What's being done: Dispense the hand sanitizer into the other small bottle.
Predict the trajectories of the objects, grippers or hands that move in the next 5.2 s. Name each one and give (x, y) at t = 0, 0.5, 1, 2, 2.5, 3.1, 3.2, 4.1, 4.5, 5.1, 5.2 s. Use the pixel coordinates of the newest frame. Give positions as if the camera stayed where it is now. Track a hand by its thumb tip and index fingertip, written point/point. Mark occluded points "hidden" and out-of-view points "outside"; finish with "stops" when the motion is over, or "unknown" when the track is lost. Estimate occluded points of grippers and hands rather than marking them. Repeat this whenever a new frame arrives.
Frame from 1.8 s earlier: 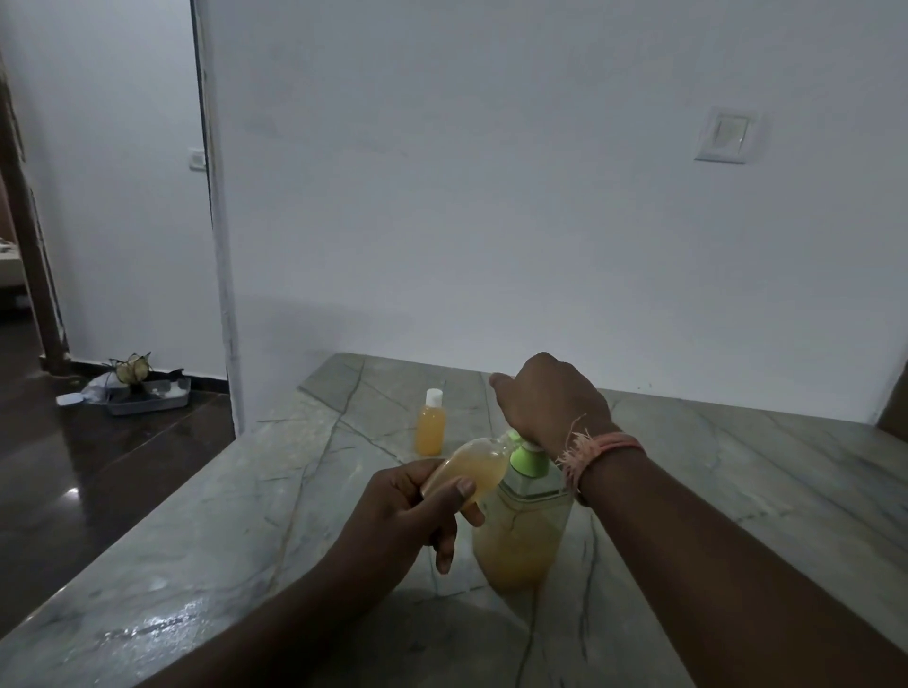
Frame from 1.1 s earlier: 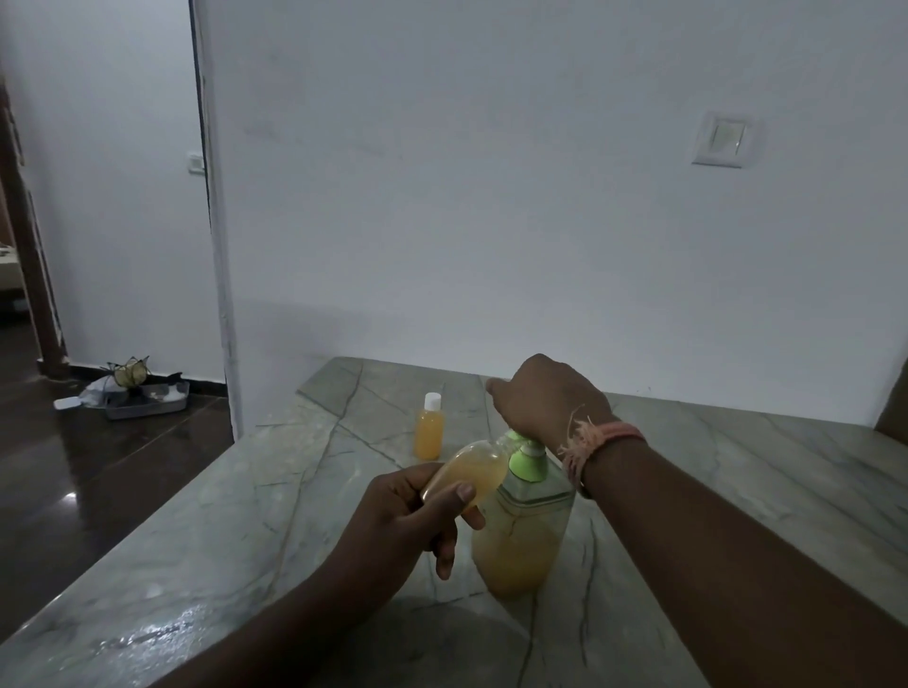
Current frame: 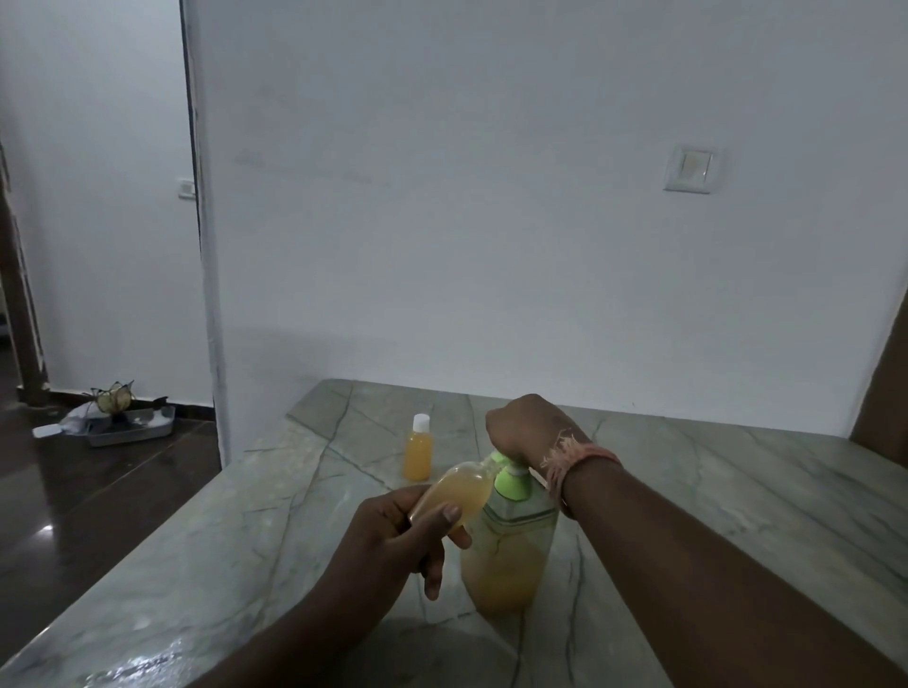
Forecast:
right hand: (504, 428)/(500, 446) (497, 419)/(498, 437) (497, 418)/(500, 437) (502, 421)/(498, 441) (498, 417)/(502, 437) (499, 409)/(497, 426) (505, 415)/(496, 427) unknown

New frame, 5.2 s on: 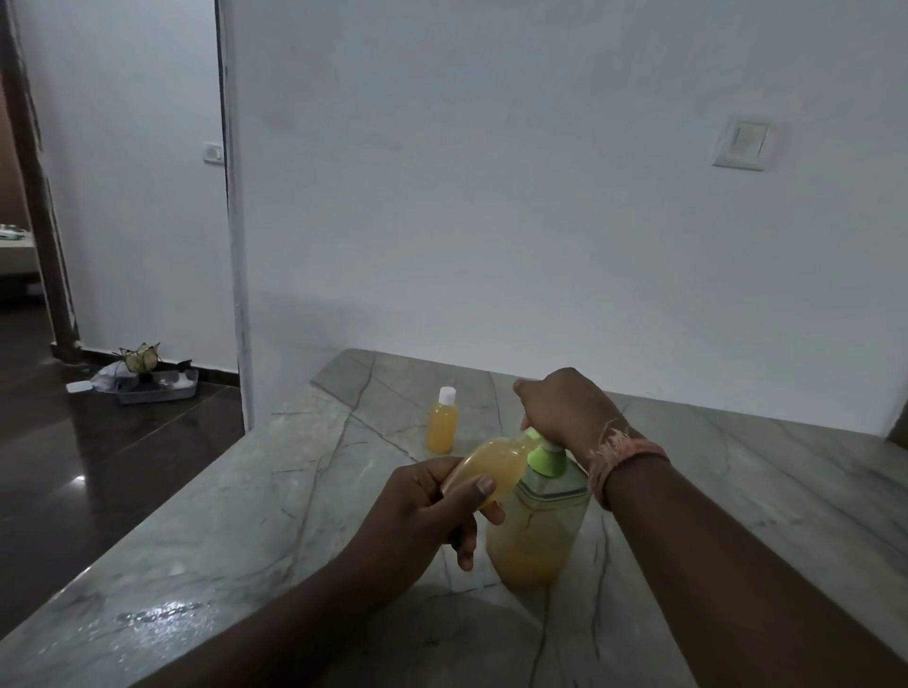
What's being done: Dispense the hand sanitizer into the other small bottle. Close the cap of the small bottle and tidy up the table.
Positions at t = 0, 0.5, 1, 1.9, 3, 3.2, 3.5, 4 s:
small clear bottle of orange liquid (green-cap bottle): (487, 471) (486, 471) (490, 470) (387, 413) (381, 414) (387, 418) (392, 422) (396, 423)
small green bottle cap: hidden hidden hidden (411, 486) (407, 361) (401, 364) (401, 373) (401, 376)
left hand: (488, 475)/(503, 485) (489, 472)/(502, 489) (486, 473)/(504, 473) (385, 417)/(400, 411) (378, 415)/(383, 406) (385, 418)/(390, 406) (389, 425)/(398, 415) (392, 424)/(405, 416)
right hand: (522, 386)/(525, 417) (524, 385)/(526, 414) (515, 374)/(526, 413) (418, 356)/(421, 373) (413, 364)/(395, 348) (408, 372)/(385, 360) (407, 377)/(390, 367) (369, 327)/(432, 386)

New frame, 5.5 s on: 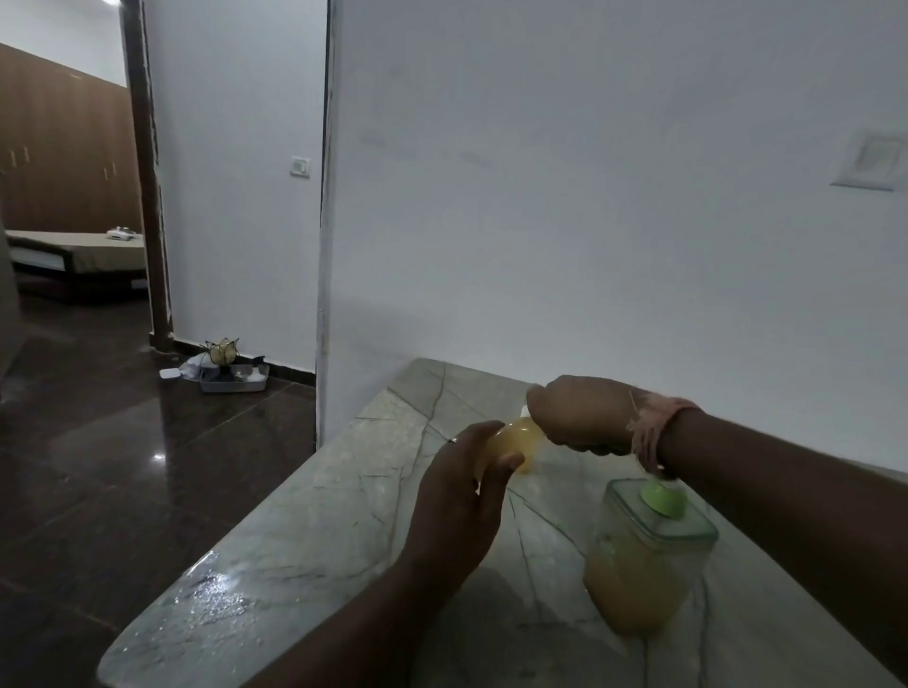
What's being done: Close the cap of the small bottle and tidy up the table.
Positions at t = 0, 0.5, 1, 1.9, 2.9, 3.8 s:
small clear bottle of orange liquid (green-cap bottle): (508, 448) (507, 458) (498, 445) (482, 441) stops
sanitizer dispenser with green pump: (648, 557) (648, 557) (648, 557) (648, 557) (648, 557) (610, 451)
left hand: (516, 450)/(502, 428) (494, 441)/(517, 461) (493, 443)/(498, 442) (451, 445)/(451, 424) (562, 469)/(550, 442) (622, 456)/(636, 412)
right hand: (543, 399)/(552, 419) (484, 388)/(542, 412) (483, 370)/(527, 410) (478, 407)/(495, 400) (625, 353)/(643, 389) (652, 414)/(638, 408)

